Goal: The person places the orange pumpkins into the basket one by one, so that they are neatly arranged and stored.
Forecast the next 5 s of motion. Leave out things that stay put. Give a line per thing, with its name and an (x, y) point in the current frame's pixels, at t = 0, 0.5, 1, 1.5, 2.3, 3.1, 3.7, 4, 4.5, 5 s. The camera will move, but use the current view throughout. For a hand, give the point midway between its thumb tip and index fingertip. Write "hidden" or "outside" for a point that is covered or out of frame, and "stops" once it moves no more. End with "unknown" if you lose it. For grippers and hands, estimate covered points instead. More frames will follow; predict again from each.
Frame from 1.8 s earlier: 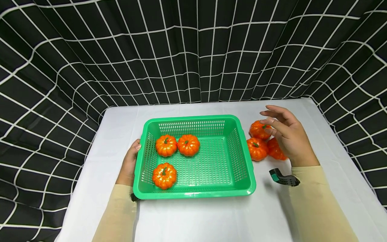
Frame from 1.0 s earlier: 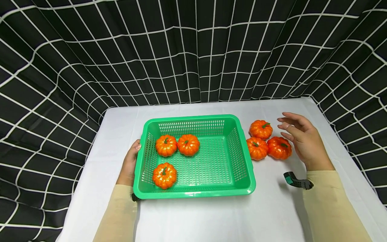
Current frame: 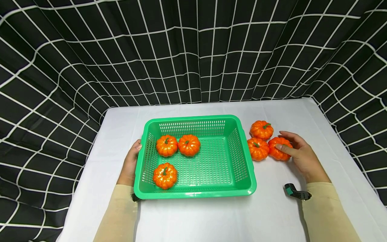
small orange pumpkin: (280, 149) (280, 149) (282, 150) (284, 148) (286, 146) (286, 141) (282, 137) (279, 135) (273, 134) (265, 134)
right hand: (281, 138) (281, 141) (286, 139) (287, 137) (290, 135) (292, 132) (289, 128) (285, 127) (278, 125) (270, 124)

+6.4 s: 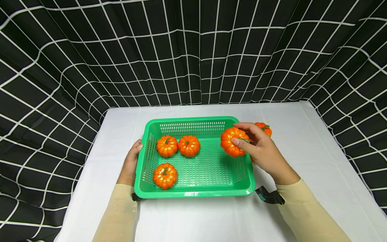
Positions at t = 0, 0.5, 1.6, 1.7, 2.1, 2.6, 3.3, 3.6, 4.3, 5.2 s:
small orange pumpkin: (235, 142) (224, 145) (192, 146) (190, 147) (185, 155) (186, 162) (188, 172) (192, 175) stops
right hand: (237, 134) (226, 138) (191, 140) (188, 141) (182, 150) (182, 158) (185, 171) (188, 175) (188, 174) (187, 166)

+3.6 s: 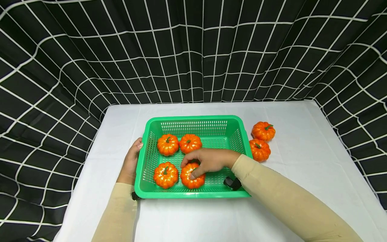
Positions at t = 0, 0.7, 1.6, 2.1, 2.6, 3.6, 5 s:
right hand: (189, 175) (189, 174) (188, 166) (190, 158) (192, 150) (214, 125) (228, 118)

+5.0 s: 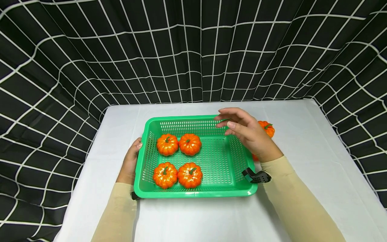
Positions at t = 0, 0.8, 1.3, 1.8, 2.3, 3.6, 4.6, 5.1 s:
right hand: (227, 117) (243, 113) (253, 109) (264, 106) (273, 104) (267, 120) (272, 120) (274, 119)

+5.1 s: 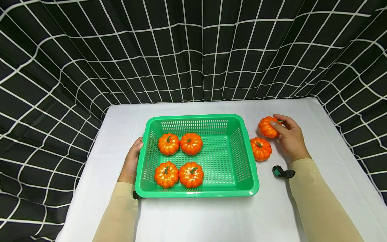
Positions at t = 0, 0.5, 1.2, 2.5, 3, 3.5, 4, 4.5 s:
small orange pumpkin: (269, 127) (269, 126) (266, 123) (242, 126) (231, 132) (218, 139) (214, 137) (214, 141)
right hand: (277, 118) (276, 117) (272, 113) (247, 117) (234, 124) (220, 132) (214, 131) (213, 135)

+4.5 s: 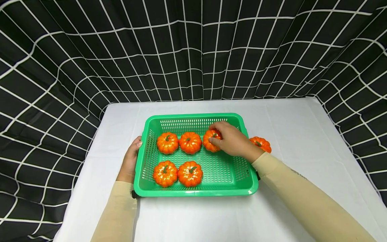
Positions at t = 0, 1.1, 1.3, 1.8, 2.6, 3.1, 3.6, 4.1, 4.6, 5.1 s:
right hand: (213, 134) (212, 135) (212, 134) (211, 130) (220, 121) (229, 115) (241, 111) (259, 111) (263, 119) (262, 130)

